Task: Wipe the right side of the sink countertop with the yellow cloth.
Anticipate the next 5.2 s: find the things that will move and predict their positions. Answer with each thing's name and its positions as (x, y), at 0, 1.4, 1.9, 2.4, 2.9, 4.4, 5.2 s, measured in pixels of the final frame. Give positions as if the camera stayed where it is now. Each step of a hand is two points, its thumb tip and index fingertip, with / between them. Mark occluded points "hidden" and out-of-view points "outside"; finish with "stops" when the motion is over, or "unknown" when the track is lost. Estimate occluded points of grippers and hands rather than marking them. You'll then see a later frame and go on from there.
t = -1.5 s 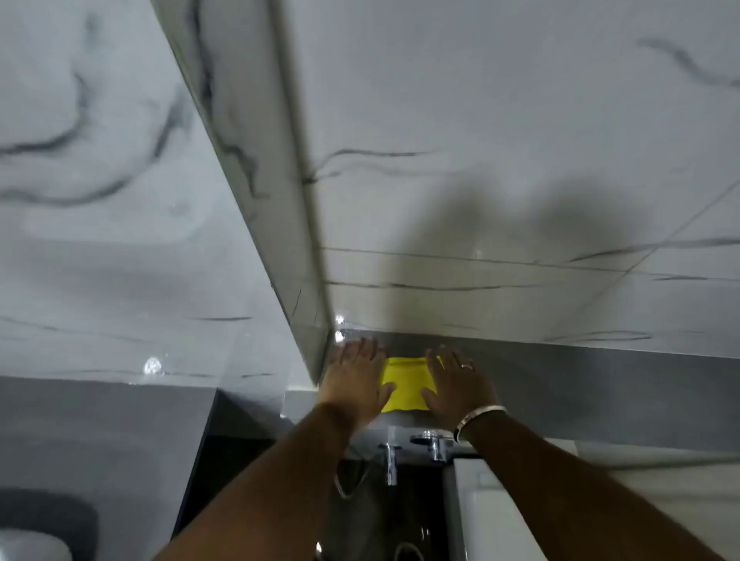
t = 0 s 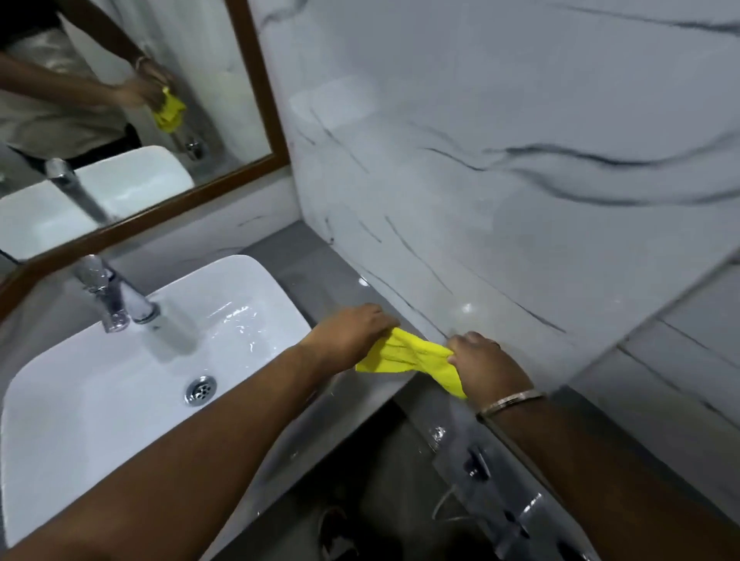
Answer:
yellow cloth: (412, 356) (321, 261) (333, 286) (350, 332) (333, 320) (379, 326) (353, 369)
left hand: (368, 333)/(389, 324) (299, 294)/(282, 262) (299, 293)/(283, 263) (300, 295)/(284, 263) (302, 296)/(286, 264) (299, 296)/(287, 270) (299, 300)/(285, 270)
right hand: (443, 350)/(449, 348) (320, 270)/(318, 255) (341, 303)/(322, 287) (358, 344)/(332, 327) (323, 335)/(311, 320) (383, 347)/(367, 322) (363, 379)/(332, 360)

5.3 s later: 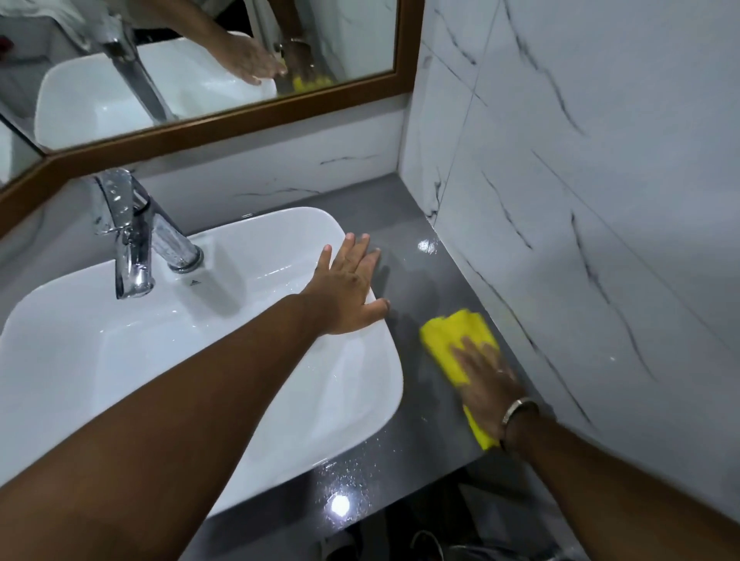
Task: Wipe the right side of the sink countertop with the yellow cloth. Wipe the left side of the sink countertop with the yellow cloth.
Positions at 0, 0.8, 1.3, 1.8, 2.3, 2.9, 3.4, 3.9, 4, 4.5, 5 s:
yellow cloth: (466, 361) (392, 459) (302, 509) (268, 528) (252, 535) (291, 521) outside outside (226, 555) outside outside
left hand: (387, 302)/(375, 250) (158, 484)/(141, 419) (110, 498)/(104, 433) (90, 503)/(80, 438) (111, 496)/(97, 431) (108, 496)/(94, 430) (108, 498)/(93, 434) outside/(207, 545) outside/(217, 531) outside outside/(85, 560)
right hand: (463, 388)/(446, 344) (385, 493)/(372, 439) outside/(295, 510) outside/(250, 513) outside/(214, 531) (261, 551)/(276, 502) (252, 469)/(278, 412) (247, 449)/(266, 388) (215, 463)/(234, 399) (54, 534)/(93, 467) (55, 533)/(97, 477)

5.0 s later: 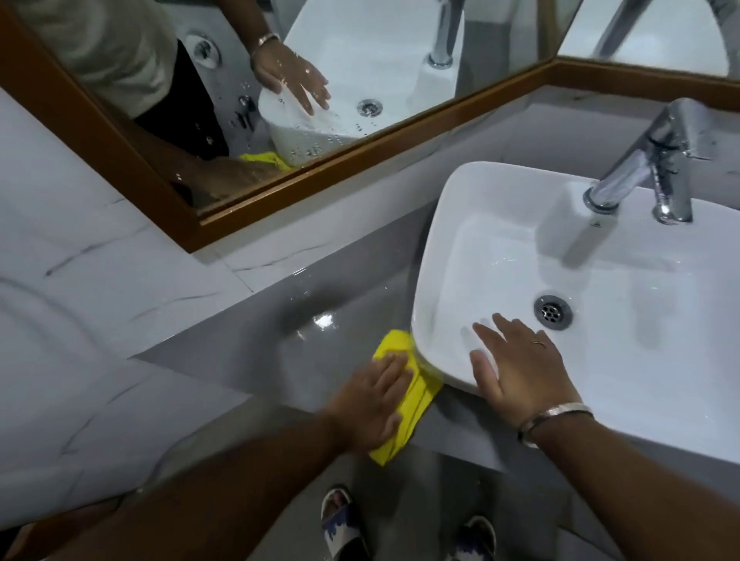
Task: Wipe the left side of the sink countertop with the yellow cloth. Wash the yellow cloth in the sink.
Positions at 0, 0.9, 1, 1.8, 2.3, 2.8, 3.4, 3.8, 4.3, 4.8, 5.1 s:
yellow cloth: (405, 393) (296, 373) (347, 363) (312, 372) (304, 374) (425, 416) (536, 446) (595, 472) (546, 455) (587, 497) (670, 426)
left hand: (399, 415)/(401, 372) (330, 372)/(300, 351) (353, 364)/(332, 333) (325, 372)/(298, 345) (335, 376)/(301, 365) (398, 375)/(366, 329) (449, 364)/(461, 312) (446, 359)/(459, 310) (519, 537)/(529, 469) (510, 463)/(531, 445) (630, 417)/(624, 340)
right hand: (476, 353)/(477, 330) (474, 351)/(474, 332) (476, 351)/(475, 331) (477, 353)/(475, 332) (478, 354)/(476, 326) (532, 415)/(519, 377) (531, 477)/(515, 439) (588, 512)/(561, 472) (594, 508)/(588, 456) (584, 522)/(563, 498) (709, 469)/(677, 455)

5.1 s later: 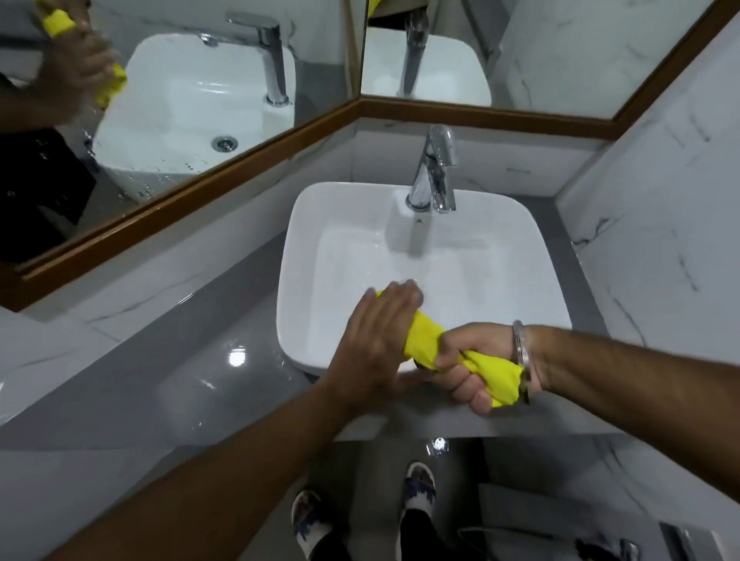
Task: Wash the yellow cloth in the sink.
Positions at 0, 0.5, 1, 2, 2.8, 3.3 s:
yellow cloth: (445, 352) (422, 303) (424, 312) (450, 286) (527, 325) outside
left hand: (434, 355)/(421, 301) (404, 312)/(410, 306) (451, 310)/(440, 314) (446, 278)/(434, 280) (507, 283)/(515, 283) outside
right hand: (444, 368)/(444, 369) (430, 309)/(438, 306) (426, 293)/(422, 290) (466, 298)/(470, 270) (610, 350)/(601, 332) outside

